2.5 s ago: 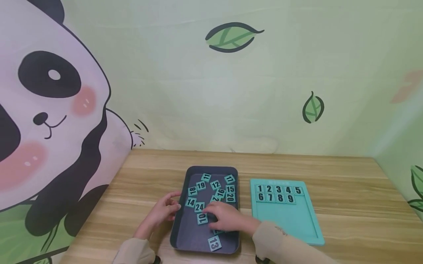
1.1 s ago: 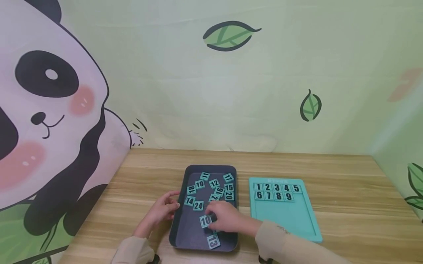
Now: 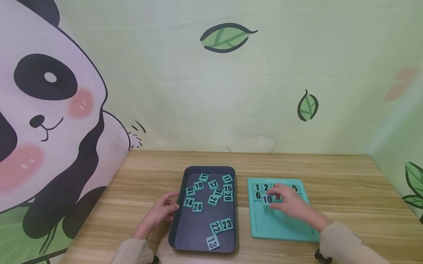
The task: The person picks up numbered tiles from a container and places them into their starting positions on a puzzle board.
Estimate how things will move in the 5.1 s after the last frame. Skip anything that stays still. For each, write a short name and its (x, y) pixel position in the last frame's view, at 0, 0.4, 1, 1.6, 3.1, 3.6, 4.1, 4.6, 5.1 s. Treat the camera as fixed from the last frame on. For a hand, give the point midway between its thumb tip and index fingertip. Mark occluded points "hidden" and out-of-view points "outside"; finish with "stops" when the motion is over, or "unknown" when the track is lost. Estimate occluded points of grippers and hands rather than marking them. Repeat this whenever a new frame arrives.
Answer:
teal number 10 tile: (268, 199) (286, 193) (299, 196) stops
teal number 11 tile: (204, 177) (204, 177) (204, 177) (204, 177) (204, 177) (204, 177) (205, 180) (209, 184) (207, 189)
right hand: (260, 195) (278, 189) (289, 190) (286, 190) (218, 183) (204, 180) (204, 185) (205, 181) (203, 185)

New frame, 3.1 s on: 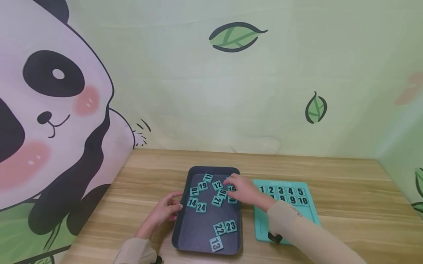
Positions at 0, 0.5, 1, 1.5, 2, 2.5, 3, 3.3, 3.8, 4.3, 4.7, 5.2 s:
teal number 11 tile: (208, 177) (208, 177) (209, 180) (213, 185) (211, 190) (210, 196) (215, 192) (227, 195) (255, 199) (265, 207) (264, 207) hidden
right hand: (222, 184) (208, 181) (208, 185) (209, 181) (207, 185) (208, 190) (211, 188) (222, 190) (249, 195) (258, 202) (257, 202) (244, 196)

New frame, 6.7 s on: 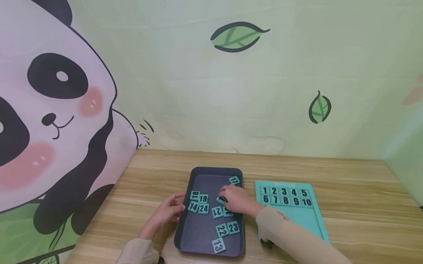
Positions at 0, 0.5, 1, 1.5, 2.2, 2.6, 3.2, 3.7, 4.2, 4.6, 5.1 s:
teal number 12 tile: (221, 199) (220, 200) (232, 195) (266, 194) (279, 209) (277, 210) hidden hidden (277, 209) stops
right hand: (218, 194) (217, 194) (228, 190) (258, 190) (270, 203) (268, 203) (252, 194) (236, 198) (220, 201) (218, 198) (225, 186)

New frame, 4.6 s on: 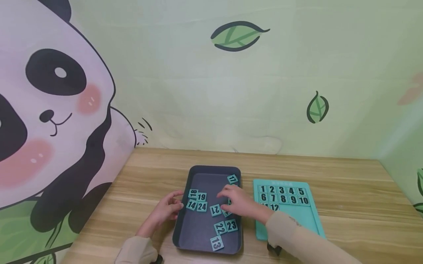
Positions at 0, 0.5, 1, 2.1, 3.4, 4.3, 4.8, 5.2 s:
teal number 13 tile: (217, 243) (217, 243) (217, 243) (215, 243) (204, 235) (241, 212) (270, 204) (283, 205)
right hand: (217, 197) (223, 184) (223, 190) (214, 233) (201, 225) (237, 205) (262, 198) (275, 199)

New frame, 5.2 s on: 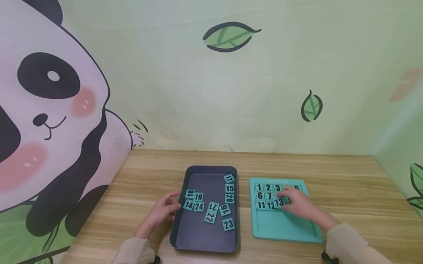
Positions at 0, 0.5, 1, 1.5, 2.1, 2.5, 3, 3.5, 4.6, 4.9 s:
teal number 14 tile: (189, 205) (189, 205) (189, 205) (189, 205) (189, 205) (189, 205) (194, 213) (197, 216) (222, 211) (242, 205)
right hand: (271, 197) (274, 200) (267, 197) (245, 192) (203, 204) (191, 211) (197, 215) (196, 211) (218, 204) (236, 199)

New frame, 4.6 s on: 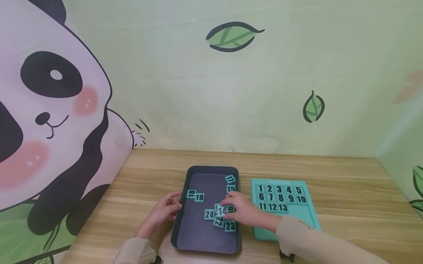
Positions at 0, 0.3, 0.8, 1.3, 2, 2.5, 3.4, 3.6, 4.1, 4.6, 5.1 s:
teal number 14 tile: (223, 211) (243, 206) (277, 201) (294, 207) stops
right hand: (219, 205) (238, 200) (270, 196) (285, 201) (278, 198) (260, 192) (233, 189) (230, 187) (226, 186) stops

